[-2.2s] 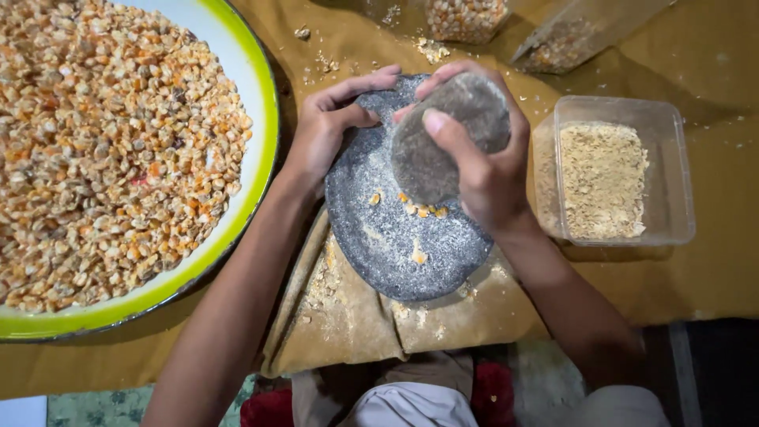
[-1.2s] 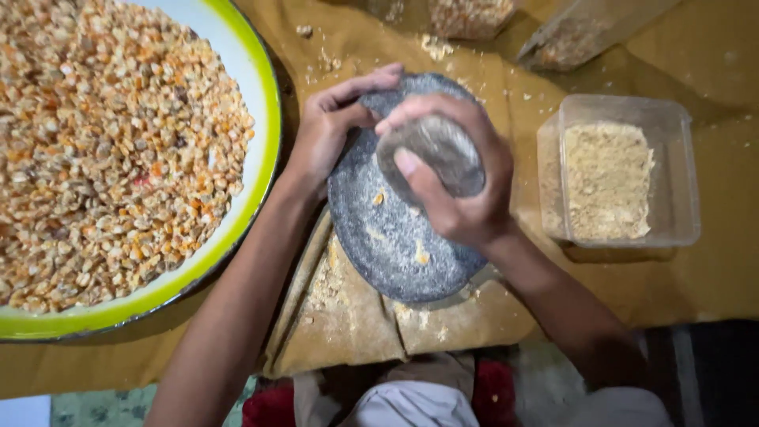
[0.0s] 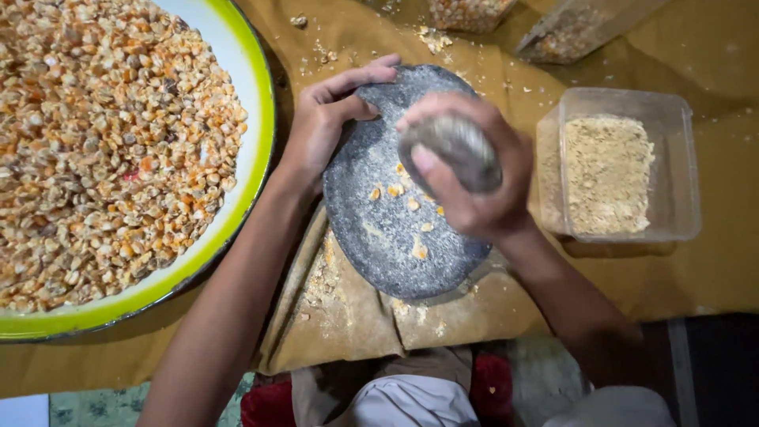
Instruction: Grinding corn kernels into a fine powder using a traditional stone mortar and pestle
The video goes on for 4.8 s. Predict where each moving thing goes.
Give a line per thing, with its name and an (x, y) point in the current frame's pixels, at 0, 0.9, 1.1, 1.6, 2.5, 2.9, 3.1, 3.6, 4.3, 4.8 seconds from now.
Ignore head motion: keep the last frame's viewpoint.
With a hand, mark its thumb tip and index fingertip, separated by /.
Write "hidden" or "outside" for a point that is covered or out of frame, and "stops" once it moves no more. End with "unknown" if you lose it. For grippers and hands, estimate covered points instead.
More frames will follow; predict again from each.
gray stone pestle: (449, 154) (483, 113) (447, 160) (454, 161) (499, 137) (471, 175) (483, 141) (452, 177) (457, 153) (464, 150)
right hand: (429, 154)/(432, 116) (472, 88)/(478, 57) (431, 141)/(438, 102) (442, 141)/(445, 119) (492, 110)/(498, 80) (446, 171)/(453, 134) (474, 119)/(480, 91) (426, 167)/(432, 127) (430, 138)/(435, 105) (444, 140)/(455, 100)

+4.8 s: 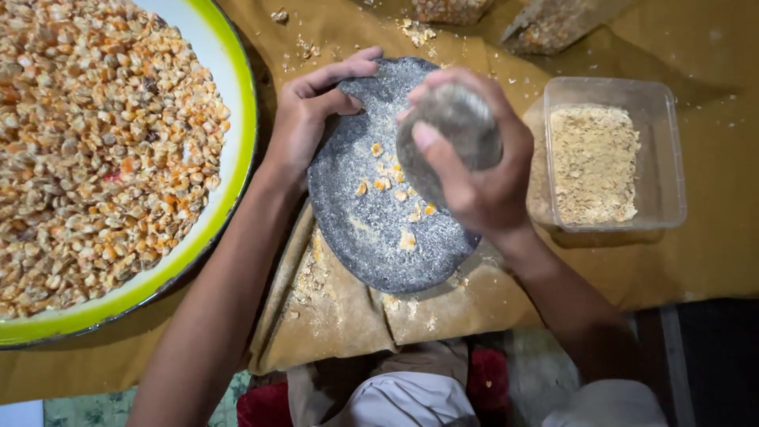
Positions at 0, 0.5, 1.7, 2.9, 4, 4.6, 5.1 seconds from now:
gray stone pestle: (448, 140) (472, 145) (483, 114) (524, 135) (478, 135) (447, 125) (455, 177)
right hand: (428, 130)/(437, 89) (460, 121)/(464, 95) (467, 103)/(478, 59) (501, 122)/(528, 81) (454, 134)/(463, 82) (421, 127)/(421, 81) (433, 179)/(439, 132)

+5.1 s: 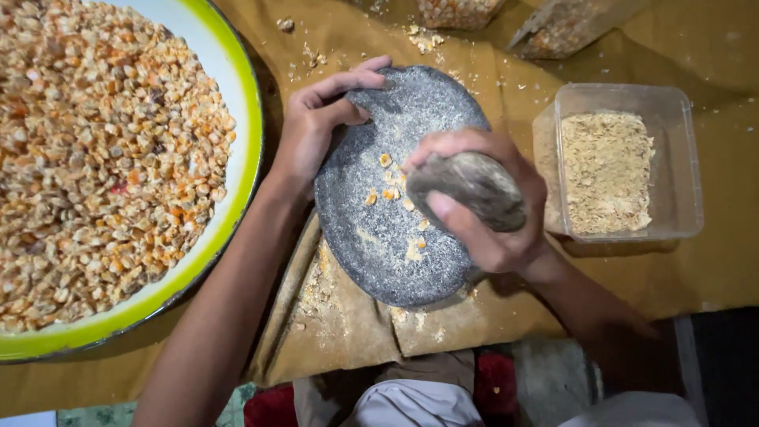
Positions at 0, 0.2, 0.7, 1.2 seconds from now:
gray stone pestle: (465, 193) (460, 148) (456, 162) (462, 154)
right hand: (442, 194)/(448, 147) (435, 147)/(439, 102) (432, 159)/(439, 111) (444, 150)/(448, 105)

